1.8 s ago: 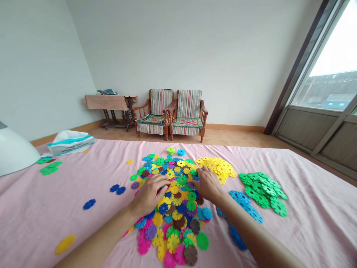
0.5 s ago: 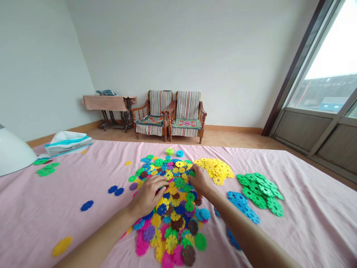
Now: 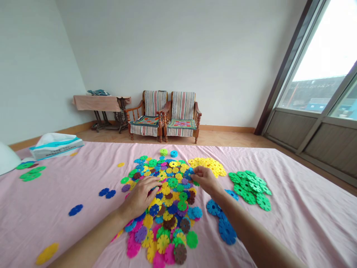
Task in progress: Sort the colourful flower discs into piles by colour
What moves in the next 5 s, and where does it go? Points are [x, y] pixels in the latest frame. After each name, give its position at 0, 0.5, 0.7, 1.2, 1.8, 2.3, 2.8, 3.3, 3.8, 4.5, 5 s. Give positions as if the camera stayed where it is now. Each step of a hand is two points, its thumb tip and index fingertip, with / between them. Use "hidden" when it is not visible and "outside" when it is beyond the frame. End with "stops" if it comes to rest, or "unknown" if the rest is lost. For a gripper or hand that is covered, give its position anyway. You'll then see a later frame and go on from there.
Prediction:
light blue flower disc: [190, 175] [212, 197] [213, 198] [213, 198] [213, 198] [213, 198] hidden hidden hidden hidden hidden
green flower disc: [173, 182] [173, 182] [173, 182] [172, 182] [211, 169] [230, 175] hidden hidden hidden hidden hidden
lime green flower disc: hidden hidden hidden hidden [173, 183] [173, 183] [173, 183] [174, 181] [160, 147] [165, 149] [165, 150]
left hand: [159, 187]/[164, 186] [159, 188]/[164, 186] [159, 188]/[164, 186] [159, 188]/[165, 187] [159, 187]/[164, 186] [160, 187]/[164, 186] [173, 188]/[173, 182] [172, 185]/[171, 180] [162, 152]/[159, 148] [164, 153]/[162, 151] [165, 155]/[165, 147]
right hand: [189, 175]/[193, 175] [210, 193]/[212, 199] [207, 185]/[208, 190] [172, 190]/[169, 181] [211, 167]/[207, 169] [233, 166]/[229, 168] [194, 187]/[192, 189] [193, 187]/[190, 190] [193, 189]/[189, 191] [192, 192]/[189, 192] [192, 193]/[189, 193]

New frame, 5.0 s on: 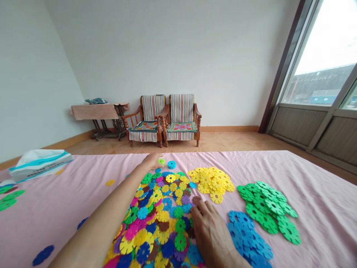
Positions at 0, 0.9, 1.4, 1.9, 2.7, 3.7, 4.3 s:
left hand: [162, 167]/[162, 157] [160, 168]/[168, 161] [162, 168]/[166, 166] [161, 168]/[166, 162] [161, 167]/[160, 163] [139, 221]/[149, 216] [149, 227]/[150, 214]
right hand: [193, 220]/[190, 218] [195, 220]/[190, 216] [193, 220]/[189, 214] [195, 219]/[189, 214] [192, 221]/[189, 214] [196, 218]/[191, 218] [188, 245]/[184, 257]

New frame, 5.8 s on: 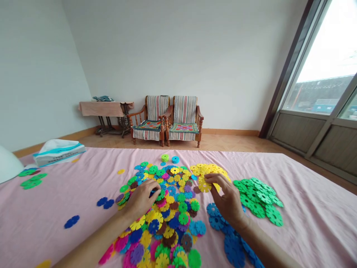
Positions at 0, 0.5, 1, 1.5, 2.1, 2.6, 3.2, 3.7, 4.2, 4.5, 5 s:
yellow flower disc: [205, 185] [220, 170] hidden hidden hidden hidden hidden hidden hidden hidden hidden
yellow flower disc: [175, 170] [175, 170] [174, 171] [186, 167] hidden hidden hidden hidden hidden hidden hidden
right hand: [213, 185]/[207, 185] [225, 169]/[220, 165] [174, 174]/[174, 172] [189, 167]/[187, 169] [182, 172]/[182, 169] [169, 180]/[173, 175] [191, 179]/[192, 183] unknown

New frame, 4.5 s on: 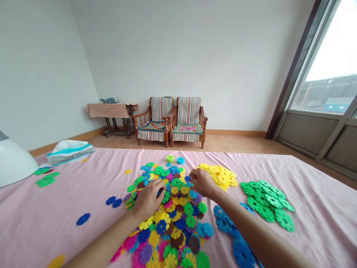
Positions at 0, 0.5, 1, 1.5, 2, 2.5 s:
green flower disc: hidden [182, 184] [194, 183] [264, 185] hidden hidden
right hand: [195, 181]/[191, 178] [182, 187]/[183, 184] [200, 181]/[196, 181] [266, 174]/[262, 175] [188, 183]/[184, 181] [181, 187]/[178, 188]

